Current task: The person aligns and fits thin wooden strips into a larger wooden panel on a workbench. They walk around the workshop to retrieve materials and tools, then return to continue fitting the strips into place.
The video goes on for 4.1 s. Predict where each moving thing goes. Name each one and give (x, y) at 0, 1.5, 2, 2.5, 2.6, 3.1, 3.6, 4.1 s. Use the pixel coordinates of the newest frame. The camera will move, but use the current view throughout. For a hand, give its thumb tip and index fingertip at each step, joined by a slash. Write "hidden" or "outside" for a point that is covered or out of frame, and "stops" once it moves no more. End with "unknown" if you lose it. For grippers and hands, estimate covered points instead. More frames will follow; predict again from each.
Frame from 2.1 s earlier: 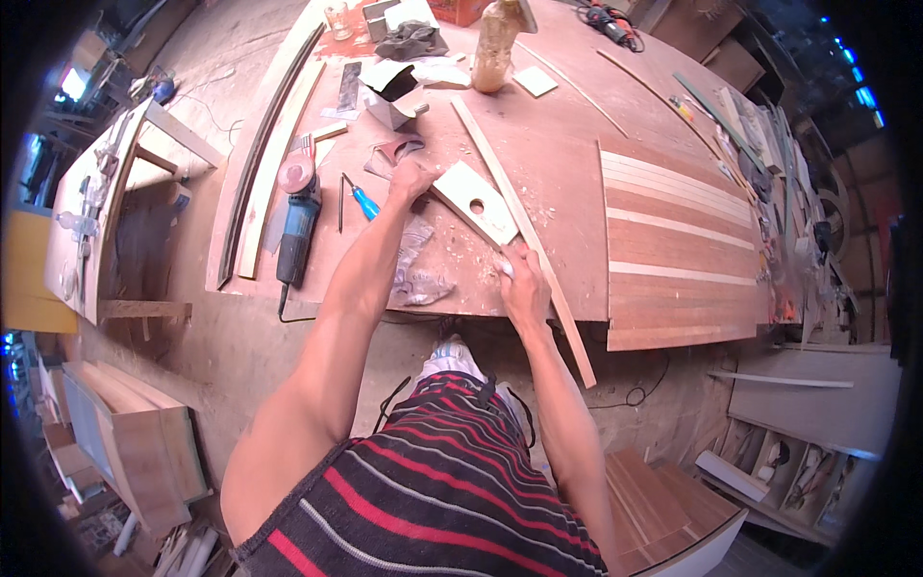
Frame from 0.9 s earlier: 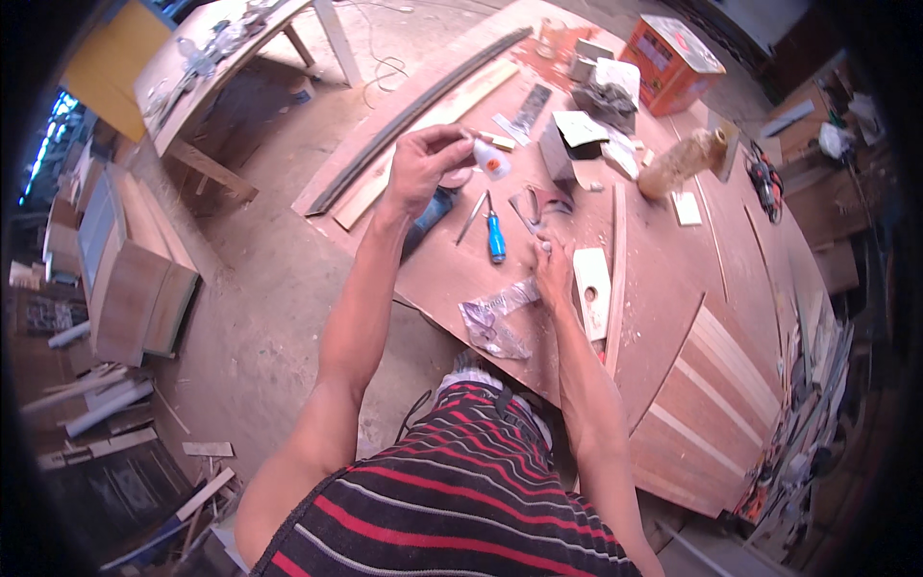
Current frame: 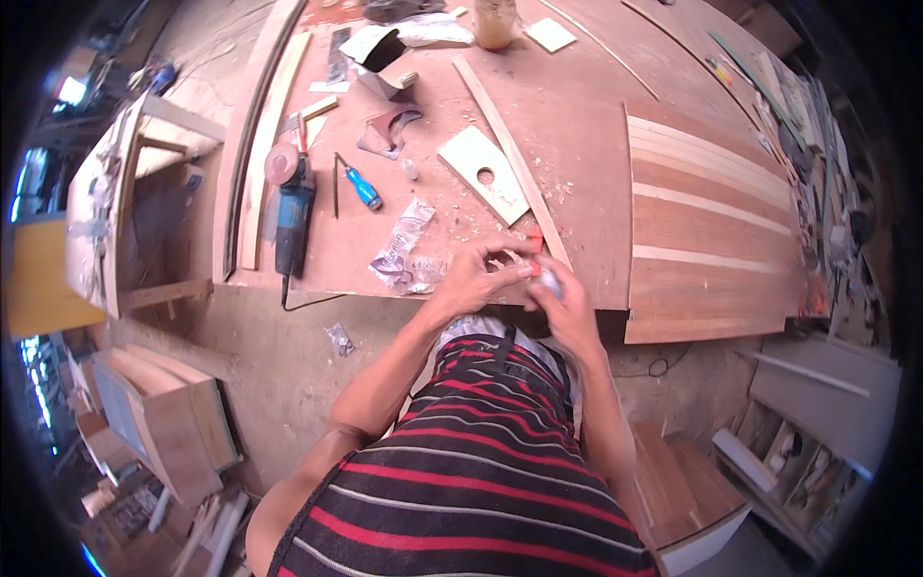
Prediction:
long thin wooden strip: (519, 166) (447, 376) (452, 409) (485, 425) (490, 423) (517, 408) (517, 410) (510, 396)
striped wooden panel: (714, 234) (718, 252) (713, 285) (714, 300) (723, 316) stops
small white glue bottle with orange label: (548, 280) (668, 350) (670, 391) (685, 398) (682, 407) (649, 396) (643, 393) (699, 401)
left hand: (521, 263)/(520, 247) (551, 364)/(542, 355) (535, 385)/(524, 377) (529, 408)/(519, 397) (533, 410)/(523, 398) (572, 429)/(563, 423) (610, 398)/(603, 395) (605, 385)/(607, 380)
right hand: (538, 281)/(535, 261) (688, 324)/(683, 328) (687, 363)/(683, 367) (680, 385)/(674, 388) (669, 401)/(663, 402) (635, 400)/(628, 400) (631, 394)/(626, 396) (695, 389)/(686, 387)

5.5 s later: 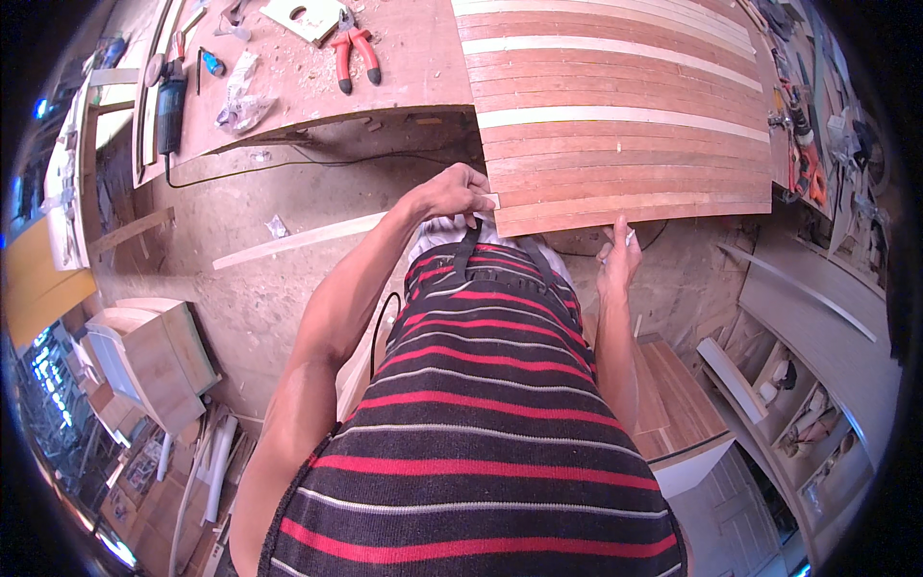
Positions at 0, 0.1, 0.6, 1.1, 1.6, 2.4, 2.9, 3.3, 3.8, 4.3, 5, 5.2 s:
long thin wooden strip: (350, 226) (350, 224) (329, 232) (337, 226) (352, 245) (380, 266) (346, 241) (346, 231) (347, 232) (347, 234) (337, 233) (334, 234)
striped wooden panel: (620, 94) (621, 94) (599, 80) (620, 94) stops
small white glue bottle with orange label: (630, 238) (630, 238) (631, 238) (632, 237) (633, 237) (527, 207) (530, 208) (532, 213) (534, 215) (536, 213) (610, 214) (608, 214)
left hand: (493, 206)/(494, 206) (493, 206)/(492, 208) (502, 205)/(490, 207) (503, 201)/(491, 206) (494, 208)/(488, 212) (481, 208)/(486, 223) (479, 222)/(481, 213) (480, 222)/(488, 209) (484, 224)/(491, 212) (480, 223)/(484, 210) (484, 209)/(491, 211) (486, 210)/(492, 212)
right hand: (624, 217)/(612, 222) (623, 216)/(612, 222) (625, 215)/(618, 216) (627, 220)/(622, 218) (624, 216)/(614, 222) (495, 221)/(494, 208) (500, 218)/(495, 202) (501, 224)/(498, 206) (506, 223)/(504, 209) (508, 217)/(507, 195) (583, 204)/(592, 187) (581, 203)/(591, 187)

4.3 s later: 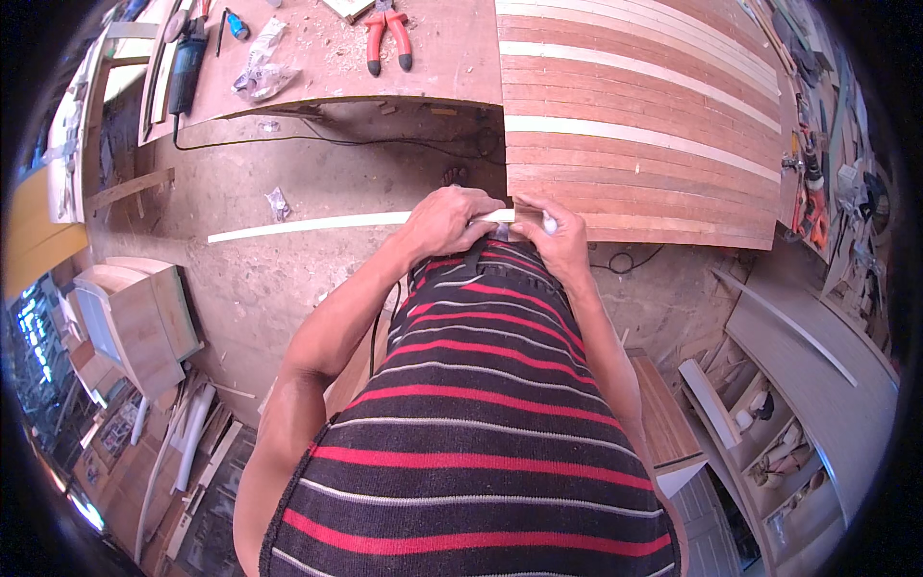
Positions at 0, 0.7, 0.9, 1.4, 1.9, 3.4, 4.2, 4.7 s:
small white glue bottle with orange label: (549, 222) (619, 232) stops
left hand: (493, 225)/(499, 213) (498, 211)/(503, 213) (499, 212)/(504, 215) (506, 208)/(509, 213) stops
right hand: (522, 222)/(523, 200) (594, 219)/(605, 204) stops

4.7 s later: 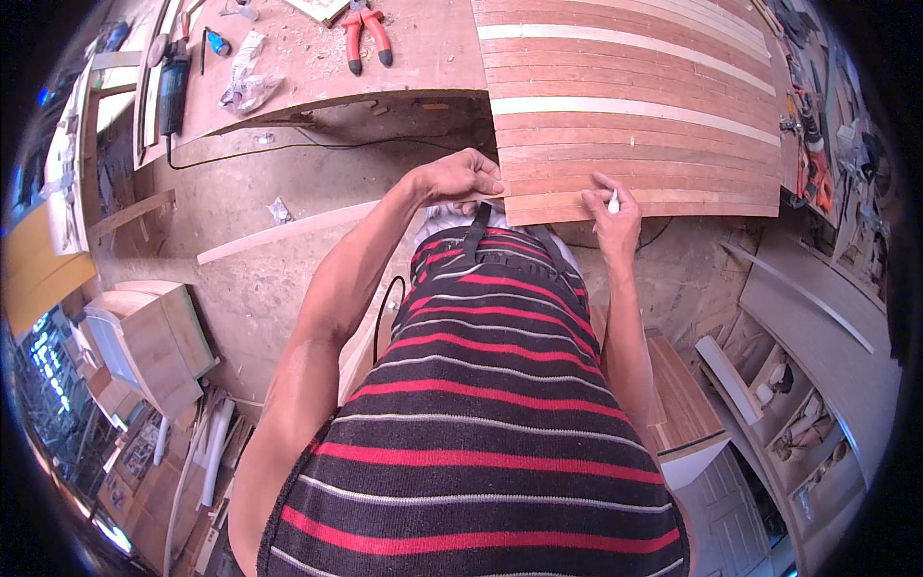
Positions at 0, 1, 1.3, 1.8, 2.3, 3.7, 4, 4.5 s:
small white glue bottle with orange label: (614, 203) (551, 206) (550, 202) (549, 200) (549, 202) (563, 200) (559, 202) (549, 206)
right hand: (587, 193)/(596, 178) (550, 213)/(551, 197) (548, 209)/(549, 193) (546, 206)/(547, 190) (546, 208)/(546, 194) (557, 205)/(559, 191) (555, 209)/(558, 195) (547, 212)/(550, 197)

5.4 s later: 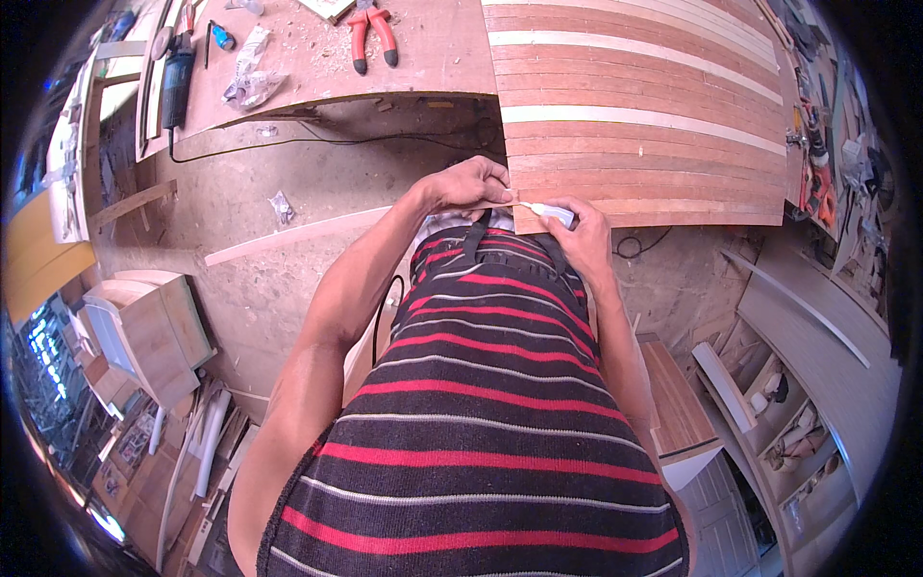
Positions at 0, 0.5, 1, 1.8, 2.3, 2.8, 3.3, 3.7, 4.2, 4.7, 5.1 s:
small white glue bottle with orange label: (551, 213) (556, 209) (551, 203) (550, 203) (549, 209) (570, 199) (600, 196) (599, 197) (599, 196) (612, 201) (628, 206)
left hand: (513, 199)/(509, 201) (514, 199)/(511, 201) (512, 198)/(514, 201) (511, 199)/(513, 200) (513, 199)/(510, 201) (512, 199)/(512, 201) (512, 200)/(511, 201) (513, 200)/(511, 201) (509, 201)/(513, 203) (495, 210)/(491, 211) (510, 199)/(502, 204)
right hand: (548, 218)/(552, 205) (552, 215)/(556, 202) (548, 209)/(552, 197) (547, 208)/(551, 196) (548, 214)/(551, 200) (563, 203)/(566, 186) (594, 198)/(595, 185) (595, 199)/(597, 186) (593, 199)/(596, 186) (606, 201)/(613, 190) (615, 202)/(625, 196)

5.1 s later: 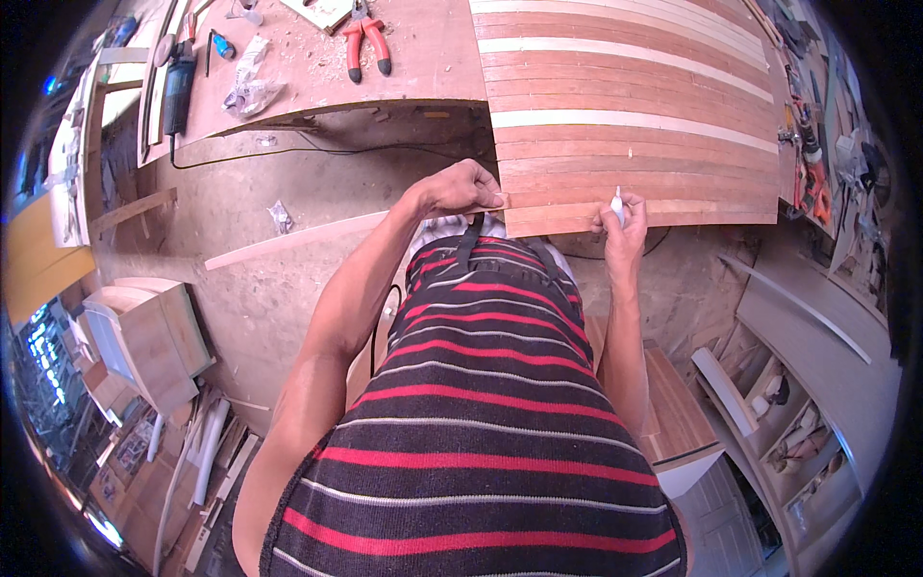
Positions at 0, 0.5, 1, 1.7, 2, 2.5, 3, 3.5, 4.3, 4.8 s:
left hand: (502, 203)/(495, 209) (503, 203)/(494, 209) (515, 200)/(503, 205) (511, 187)/(491, 194) (500, 158)/(498, 169) (496, 164)/(503, 176) (494, 203)/(498, 202) (495, 202)/(499, 203) (503, 201)/(498, 202) (512, 199)/(493, 202)

